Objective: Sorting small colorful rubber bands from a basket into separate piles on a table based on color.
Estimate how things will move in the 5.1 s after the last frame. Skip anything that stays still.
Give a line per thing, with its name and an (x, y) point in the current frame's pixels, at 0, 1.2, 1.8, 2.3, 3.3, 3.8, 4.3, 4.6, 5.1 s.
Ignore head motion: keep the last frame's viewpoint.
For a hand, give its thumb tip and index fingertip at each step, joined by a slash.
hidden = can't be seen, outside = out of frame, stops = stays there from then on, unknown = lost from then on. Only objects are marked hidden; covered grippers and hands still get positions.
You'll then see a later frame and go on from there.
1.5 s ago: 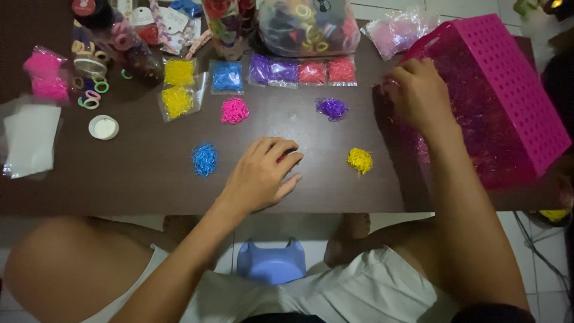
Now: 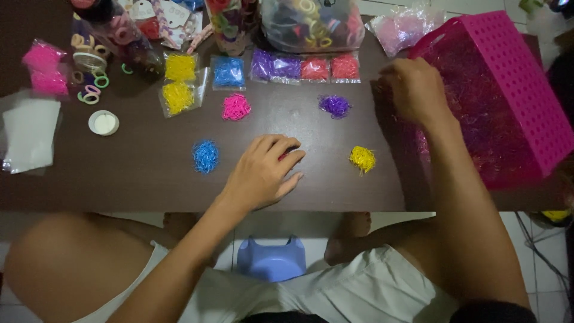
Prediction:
left hand: (300, 174)/(301, 155) (301, 172)/(302, 155) (301, 176)/(298, 131) (279, 148)/(285, 126) (286, 154)/(291, 138) (264, 139)/(280, 126) (265, 139)/(280, 124) (301, 174)/(297, 147) (298, 178)/(306, 149)
right hand: (385, 75)/(380, 73) (377, 136)/(364, 134) (386, 105)/(389, 96) (384, 83)/(378, 78) (382, 86)/(382, 79) (373, 84)/(381, 82) (294, 151)/(292, 152) (342, 121)/(337, 119) (435, 99)/(424, 92)

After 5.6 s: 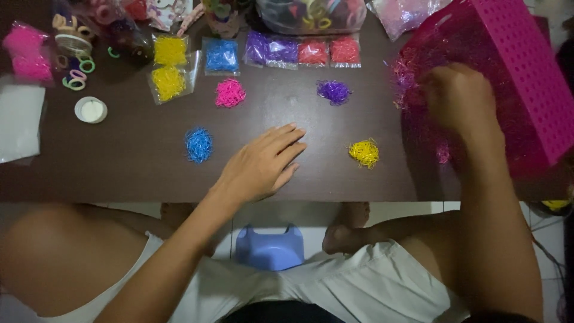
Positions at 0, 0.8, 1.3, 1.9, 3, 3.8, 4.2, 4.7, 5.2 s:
small tangle of rubber bands: hidden hidden hidden (377, 93) (293, 151) stops
left hand: (295, 166)/(304, 145) (295, 167)/(304, 147) (296, 167)/(305, 146) (300, 164)/(303, 139) (293, 153)/(291, 153) (288, 150)/(287, 152) stops
right hand: (431, 85)/(425, 80) (409, 75)/(402, 70) (419, 73)/(413, 69) (388, 97)/(383, 85) (301, 150)/(300, 151) (298, 148)/(298, 149) (296, 151)/(296, 150) (297, 149)/(297, 149) (304, 142)/(301, 145)

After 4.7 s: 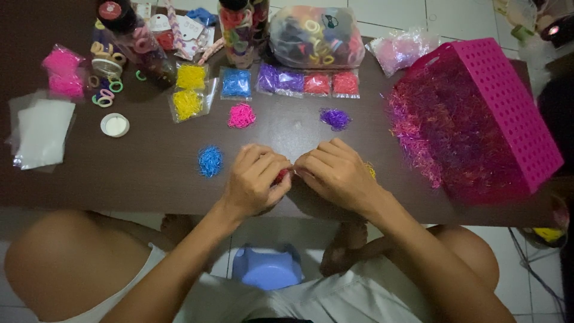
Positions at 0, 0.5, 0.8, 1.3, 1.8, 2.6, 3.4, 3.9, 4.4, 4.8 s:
small pink rubber band: hidden hidden hidden hidden hidden hidden hidden hidden (376, 99) (301, 146)
left hand: (292, 170)/(290, 167) (290, 167)/(287, 169) (290, 168)/(287, 169) (289, 166)/(287, 162) (295, 172)/(291, 170) (208, 155)/(204, 152) (220, 174)/(224, 145) (229, 172)/(225, 146) (262, 149)/(259, 128) (302, 150)/(299, 144)
right hand: (299, 167)/(299, 167) (306, 161)/(302, 163) (303, 170)/(300, 167) (307, 159)/(310, 162) (301, 164)/(302, 169) (306, 162)/(306, 160) (403, 128)/(403, 124) (392, 125)/(397, 118) (371, 107)/(370, 102) (303, 147)/(301, 144)

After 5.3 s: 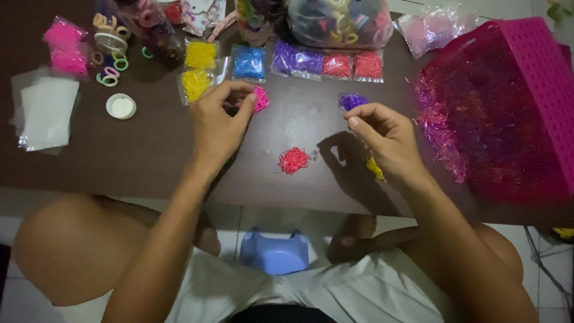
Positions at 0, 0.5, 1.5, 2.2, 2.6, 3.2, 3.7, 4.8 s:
left hand: (253, 95)/(255, 89) (250, 96)/(251, 90) (265, 111)/(266, 97) (319, 164)/(313, 129) (317, 162)/(314, 129) (318, 163)/(314, 130) (318, 162)/(312, 130) (316, 161)/(312, 134)
right hand: (351, 121)/(348, 115) (374, 109)/(369, 103) (436, 108)/(433, 101) (406, 74)/(417, 70) (373, 92)/(374, 86) (347, 113)/(347, 87) (397, 90)/(388, 68) (420, 125)/(417, 114)

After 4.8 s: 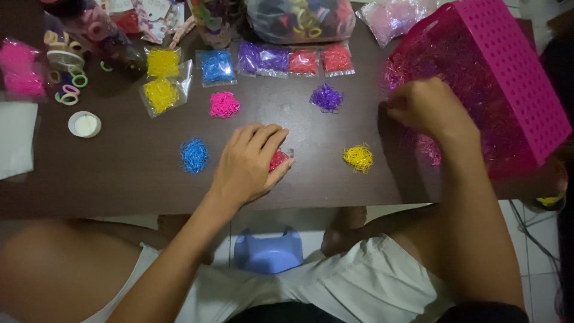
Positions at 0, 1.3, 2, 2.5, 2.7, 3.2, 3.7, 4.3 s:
right hand: (392, 113)/(389, 102) (389, 95)/(386, 90) (366, 151)/(359, 143) (342, 152)/(345, 150) (353, 140)/(356, 133) (416, 101)/(410, 93) (403, 85)/(397, 78) (378, 70)/(387, 67)

